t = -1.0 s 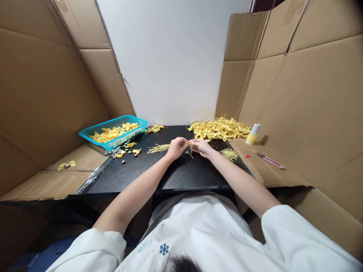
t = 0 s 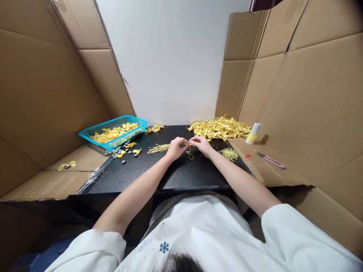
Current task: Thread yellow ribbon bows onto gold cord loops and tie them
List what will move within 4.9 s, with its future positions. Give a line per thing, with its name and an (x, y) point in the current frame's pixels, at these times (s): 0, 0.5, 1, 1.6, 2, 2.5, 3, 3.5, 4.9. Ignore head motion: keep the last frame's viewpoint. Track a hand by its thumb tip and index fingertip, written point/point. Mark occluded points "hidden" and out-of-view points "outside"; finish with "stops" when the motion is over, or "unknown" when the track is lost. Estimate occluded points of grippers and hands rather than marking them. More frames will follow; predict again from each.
yellow ribbon bow with bell: (189, 145) (187, 146) (189, 141) (189, 141) (188, 144) (187, 143) (189, 144) (192, 144) (195, 151)
gold cord loop: (191, 155) (190, 155) (188, 148) (189, 145) (190, 142) (190, 140) (191, 140) (196, 138) (204, 143)
left hand: (190, 146)/(188, 146) (190, 143)/(188, 143) (190, 143)/(188, 142) (191, 145)/(190, 141) (192, 146)/(191, 144) (189, 145)/(187, 141) (192, 149)/(191, 145) (193, 146)/(192, 147) (194, 151)/(194, 152)
right hand: (188, 142)/(189, 141) (187, 144)/(188, 145) (188, 143)/(188, 144) (188, 143)/(189, 147) (188, 143)/(190, 148) (193, 136)/(194, 141) (195, 131)/(193, 134) (201, 124)/(202, 129) (224, 116)/(224, 122)

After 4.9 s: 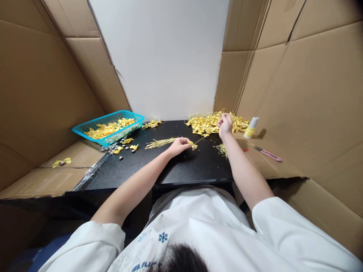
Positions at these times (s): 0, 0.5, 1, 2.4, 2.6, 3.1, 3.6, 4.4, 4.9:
yellow ribbon bow with bell: (193, 146) (187, 140) (186, 139) (187, 142) (187, 142) (186, 139) (188, 142) (191, 141) (191, 140)
gold cord loop: (202, 138) (195, 143) hidden hidden hidden hidden hidden hidden hidden
left hand: (193, 146)/(192, 147) (187, 139)/(184, 141) (188, 137)/(185, 140) (186, 142)/(185, 143) (187, 143)/(184, 144) (189, 143)/(185, 140) (191, 146)/(187, 140) (190, 142)/(188, 141) (190, 140)/(187, 141)
right hand: (222, 111)/(222, 117) (192, 135)/(192, 135) (187, 139)/(189, 141) (189, 144)/(191, 144) (188, 144)/(191, 144) (187, 135)/(190, 141) (187, 135)/(188, 136) (187, 133)/(190, 135) (188, 132)/(191, 133)

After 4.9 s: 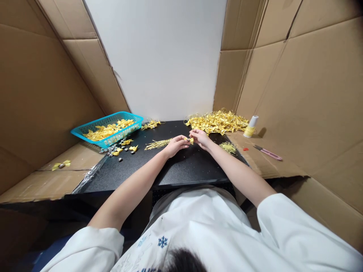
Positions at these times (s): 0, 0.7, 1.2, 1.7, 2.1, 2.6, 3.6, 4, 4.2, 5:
yellow ribbon bow with bell: (191, 140) (189, 138) (189, 138) (190, 139) (190, 139) (195, 158) (192, 161) stops
gold cord loop: hidden hidden hidden hidden hidden (199, 143) (197, 147) (198, 149) stops
left hand: (190, 141)/(187, 141) (188, 137)/(186, 138) (190, 140)/(187, 139) (191, 139)/(186, 140) (191, 139)/(187, 139) (196, 160)/(192, 164) (185, 148)/(186, 144) (170, 137)/(171, 136) (170, 138)/(170, 136) (168, 139)/(169, 142)
right hand: (187, 132)/(191, 133) (188, 130)/(191, 132) (188, 130)/(192, 131) (188, 130)/(193, 131) (191, 130)/(194, 130) (204, 119)/(204, 121) (193, 129)/(196, 130) (193, 130)/(195, 132) (192, 131)/(194, 133) (188, 136)/(188, 137)

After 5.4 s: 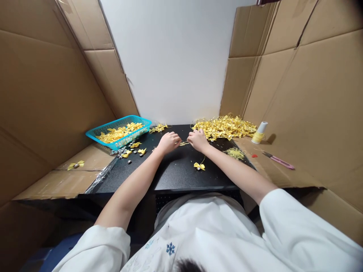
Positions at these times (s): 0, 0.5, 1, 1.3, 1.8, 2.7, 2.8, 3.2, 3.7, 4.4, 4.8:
left hand: (181, 141)/(180, 143) (184, 142)/(184, 145) (192, 140)/(187, 141) (193, 139)/(188, 140) (193, 139)/(189, 140) (193, 139)/(187, 138) (194, 140)/(188, 139) (193, 140)/(188, 139) (193, 140)/(188, 139) (198, 160)/(191, 160) (201, 160)/(196, 159)
right hand: (188, 140)/(187, 142) (198, 138)/(195, 141) (192, 142)/(194, 141) (193, 138)/(195, 138) (194, 138)/(196, 138) (192, 141)/(192, 141) (193, 140)/(192, 143) (193, 141)/(193, 141) (193, 142)/(194, 142) (197, 141)/(196, 142) (197, 140)/(196, 142)

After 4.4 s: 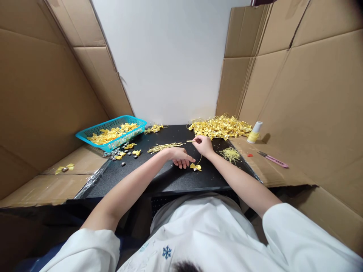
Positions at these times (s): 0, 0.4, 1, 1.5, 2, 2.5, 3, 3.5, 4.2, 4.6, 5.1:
yellow ribbon bow with bell: (196, 167) (197, 163) (190, 141) (185, 152) (190, 147) (190, 146) (190, 145) (190, 145) (189, 146) (189, 144) (185, 141)
gold cord loop: (200, 159) (201, 157) (195, 152) (189, 147) (192, 141) (193, 152) (193, 152) (193, 151) (192, 152) (191, 146) (191, 137)
left hand: (194, 161)/(188, 161) (197, 161)/(192, 160) (191, 141)/(188, 141) (186, 151)/(182, 151) (189, 147)/(187, 148) (190, 147)/(189, 147) (194, 149)/(188, 148) (193, 147)/(188, 147) (189, 149)/(187, 149) (189, 146)/(186, 146) (186, 143)/(182, 143)
right hand: (193, 142)/(192, 143) (193, 141)/(192, 142) (193, 142)/(192, 144) (191, 149)/(192, 151) (194, 143)/(194, 145) (193, 146)/(193, 148) (192, 146)/(192, 147) (191, 145)/(193, 147) (189, 145)/(190, 149) (188, 140)/(189, 142) (202, 124)/(203, 127)

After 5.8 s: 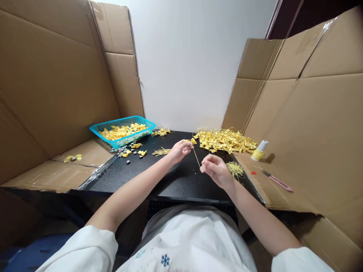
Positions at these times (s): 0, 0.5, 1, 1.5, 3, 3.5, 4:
yellow ribbon bow with bell: (192, 141) (196, 149) (199, 151) (199, 148) (199, 151) stops
left hand: (192, 143)/(187, 144) (195, 150)/(191, 149) (198, 151)/(192, 150) (197, 149)/(194, 148) (198, 153)/(195, 149) stops
right hand: (206, 161)/(205, 163) (200, 161)/(202, 162) (196, 147)/(198, 146) (196, 143)/(193, 144) (203, 156)/(203, 160) stops

